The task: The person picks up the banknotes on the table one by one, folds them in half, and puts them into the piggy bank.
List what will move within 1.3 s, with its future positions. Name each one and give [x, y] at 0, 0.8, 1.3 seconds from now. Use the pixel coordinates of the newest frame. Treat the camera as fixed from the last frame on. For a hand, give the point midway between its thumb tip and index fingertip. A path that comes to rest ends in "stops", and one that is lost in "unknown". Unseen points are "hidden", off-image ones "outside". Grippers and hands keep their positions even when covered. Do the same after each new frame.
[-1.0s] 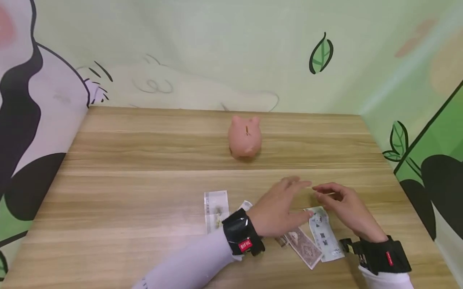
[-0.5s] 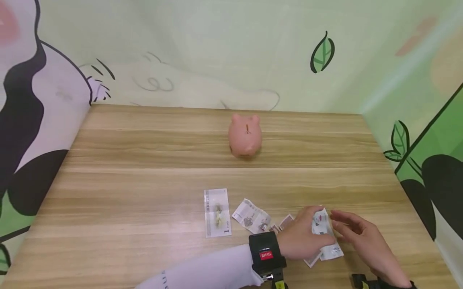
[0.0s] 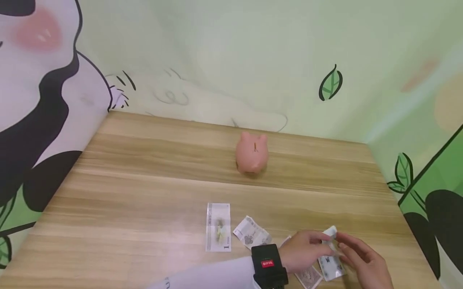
white and green banknote: [331, 255] [269, 213] [260, 180]
left hand: [323, 235] [270, 183] [245, 154]
right hand: [327, 228] [270, 187] [261, 157]

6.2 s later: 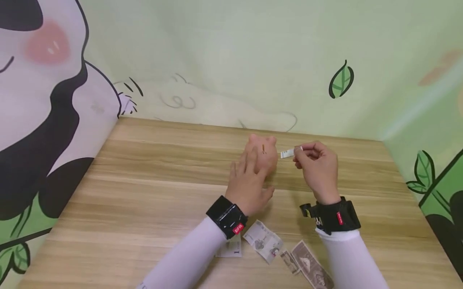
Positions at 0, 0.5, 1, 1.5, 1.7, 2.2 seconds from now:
white and green banknote: [289, 153] [268, 148] [264, 143] [263, 146] hidden hidden
right hand: [287, 149] [267, 141] [258, 140] [258, 146] stops

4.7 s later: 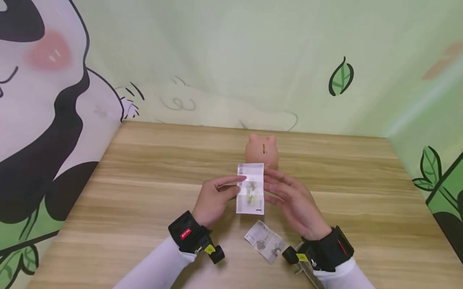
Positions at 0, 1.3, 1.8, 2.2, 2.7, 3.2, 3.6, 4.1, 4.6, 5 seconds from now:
white banknote with yellow-green picture: [250, 189] [266, 182] [264, 190] [262, 184] stops
left hand: [239, 180] [251, 173] [251, 173] [251, 172] [253, 177] stops
right hand: [262, 176] [270, 176] [267, 178] [268, 175] [270, 172] [265, 177] stops

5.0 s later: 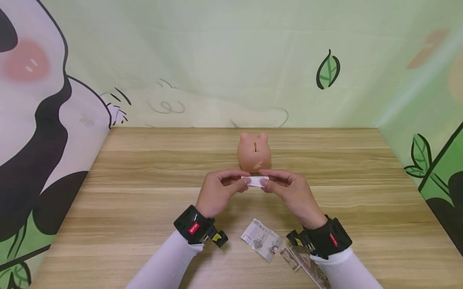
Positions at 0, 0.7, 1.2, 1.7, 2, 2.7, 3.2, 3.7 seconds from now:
white banknote with yellow-green picture: [255, 181] [256, 181] [256, 186] [255, 188] [254, 186] [260, 170] [264, 146] [257, 143]
left hand: [246, 176] [247, 178] [251, 183] [250, 184] [248, 181] [249, 173] [255, 165] [257, 164]
right hand: [255, 176] [256, 178] [254, 181] [252, 183] [254, 182] [263, 164] [262, 139] [253, 136]

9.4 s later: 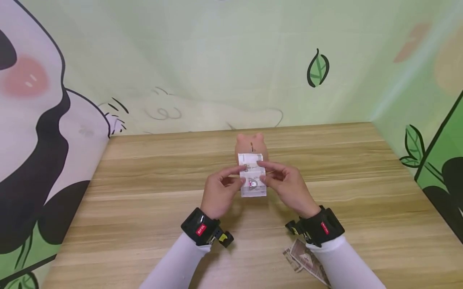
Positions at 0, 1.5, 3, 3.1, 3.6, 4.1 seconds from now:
right hand: [254, 169] [252, 171] [253, 171] [253, 171] [253, 175] [251, 178]

